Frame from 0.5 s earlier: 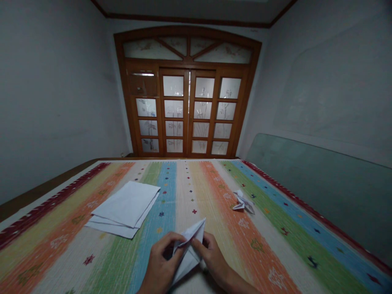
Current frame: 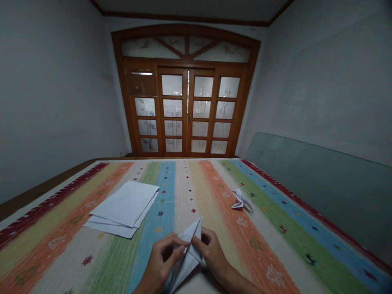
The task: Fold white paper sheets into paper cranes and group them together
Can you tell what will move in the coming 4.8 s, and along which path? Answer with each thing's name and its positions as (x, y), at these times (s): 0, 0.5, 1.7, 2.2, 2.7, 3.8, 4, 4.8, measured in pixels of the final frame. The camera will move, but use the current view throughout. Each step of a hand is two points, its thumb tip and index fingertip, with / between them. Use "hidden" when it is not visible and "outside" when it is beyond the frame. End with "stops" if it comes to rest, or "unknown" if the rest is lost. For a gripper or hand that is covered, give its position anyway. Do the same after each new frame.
partly folded white paper crane: (188, 252) (187, 253) (188, 254) (182, 245) (183, 245) (185, 250) (186, 253) (189, 244)
left hand: (188, 246)/(189, 250) (189, 245)/(185, 239) (188, 247)/(191, 249) (181, 235)/(182, 233) (184, 242)/(185, 238) (187, 246)/(185, 245) (187, 248)/(184, 240) (183, 251)/(189, 246)
right hand: (187, 236)/(188, 244) (193, 231)/(192, 246) (190, 232)/(192, 245) (191, 240)/(183, 228) (187, 253)/(183, 229) (182, 250)/(180, 249) (186, 236)/(186, 249) (189, 231)/(191, 227)

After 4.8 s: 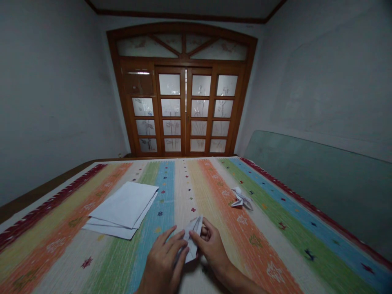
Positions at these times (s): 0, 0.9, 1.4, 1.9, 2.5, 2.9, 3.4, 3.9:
partly folded white paper crane: (189, 243) (185, 233) (183, 242) (188, 246) (187, 250) (186, 253) (185, 249) (179, 241)
left hand: (183, 251)/(189, 245) (187, 242)/(187, 243) (188, 237)/(183, 236) (187, 237)/(185, 242) (186, 239)/(188, 237) (187, 241)/(187, 243) (188, 240)/(182, 245) (181, 231)/(173, 241)
right hand: (188, 231)/(191, 226) (191, 228)/(188, 228) (187, 235)/(186, 233) (189, 232)/(190, 231) (189, 235)/(194, 233) (189, 236)/(190, 232) (190, 237)/(190, 228) (186, 241)/(190, 223)

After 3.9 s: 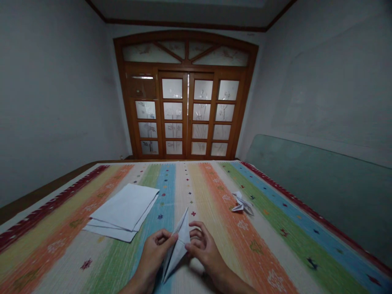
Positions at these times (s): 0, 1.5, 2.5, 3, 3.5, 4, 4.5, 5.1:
partly folded white paper crane: (179, 245) (183, 255) (184, 252) (185, 253) (185, 255) (187, 251) (182, 249) (182, 247)
left hand: (180, 234)/(173, 245) (189, 246)/(186, 249) (184, 241)/(177, 237) (186, 240)/(179, 245) (189, 247)/(182, 260) (191, 254)/(187, 265) (185, 252)/(191, 241) (184, 257)/(191, 243)
right hand: (186, 245)/(190, 227) (183, 246)/(186, 236) (183, 243)/(188, 240) (186, 240)/(188, 243) (187, 251)/(187, 255) (187, 258)/(184, 260) (187, 256)/(181, 253) (192, 253)/(184, 254)

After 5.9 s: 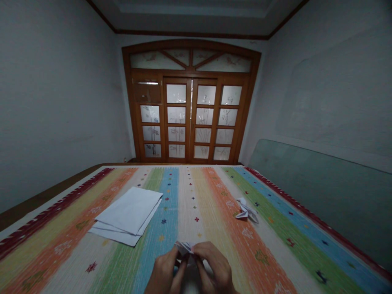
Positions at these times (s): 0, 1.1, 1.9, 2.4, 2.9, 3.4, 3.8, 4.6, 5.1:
partly folded white paper crane: (186, 252) (190, 257) (188, 255) (189, 255) (189, 256) (190, 259) (189, 260) (187, 262) (188, 263)
left hand: (187, 259)/(190, 255) (187, 246)/(187, 250) (186, 246)/(185, 244) (188, 245)/(184, 255) (188, 247)/(183, 256) (188, 248)/(183, 249) (188, 250)/(188, 253) stops
right hand: (199, 257)/(191, 256) (190, 246)/(194, 248) (196, 247)/(190, 239) (190, 246)/(192, 255) (191, 246)/(197, 247) (191, 247)/(193, 249) (191, 250)/(190, 250) (189, 248)/(189, 252) (189, 249)/(187, 253)

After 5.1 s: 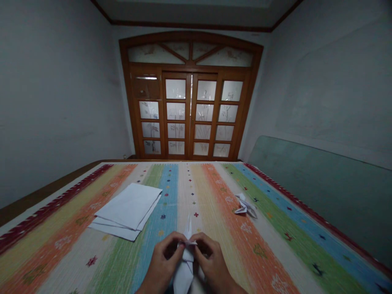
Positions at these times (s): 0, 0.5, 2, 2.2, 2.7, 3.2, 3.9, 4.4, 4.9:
left hand: (188, 244)/(188, 248) (186, 245)/(187, 249) (189, 245)/(190, 250) (185, 246)/(189, 250) (186, 243)/(188, 236) (190, 242)/(185, 244) (188, 243)/(186, 240) (190, 245)/(184, 234) (189, 244)/(188, 244)
right hand: (189, 244)/(187, 248) (190, 244)/(187, 248) (192, 242)/(191, 247) (192, 244)/(188, 249) (191, 248)/(184, 247) (190, 244)/(193, 249) (191, 241)/(195, 241) (188, 247)/(192, 231) (193, 243)/(190, 239)

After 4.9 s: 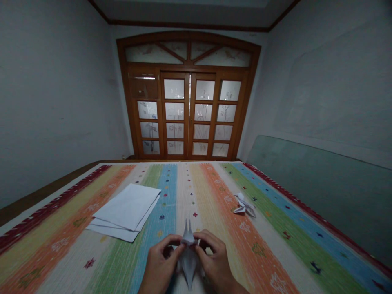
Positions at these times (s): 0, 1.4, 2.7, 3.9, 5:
partly folded white paper crane: (189, 252) (189, 257) (189, 255) (187, 241) (188, 245)
left hand: (188, 244)/(187, 244) (177, 256)/(186, 249) (184, 252)/(183, 241) (187, 245)/(186, 248) (183, 252)/(190, 254)
right hand: (192, 243)/(189, 239) (197, 256)/(191, 255) (196, 252)/(193, 245) (192, 246)/(188, 251) (194, 248)/(189, 252)

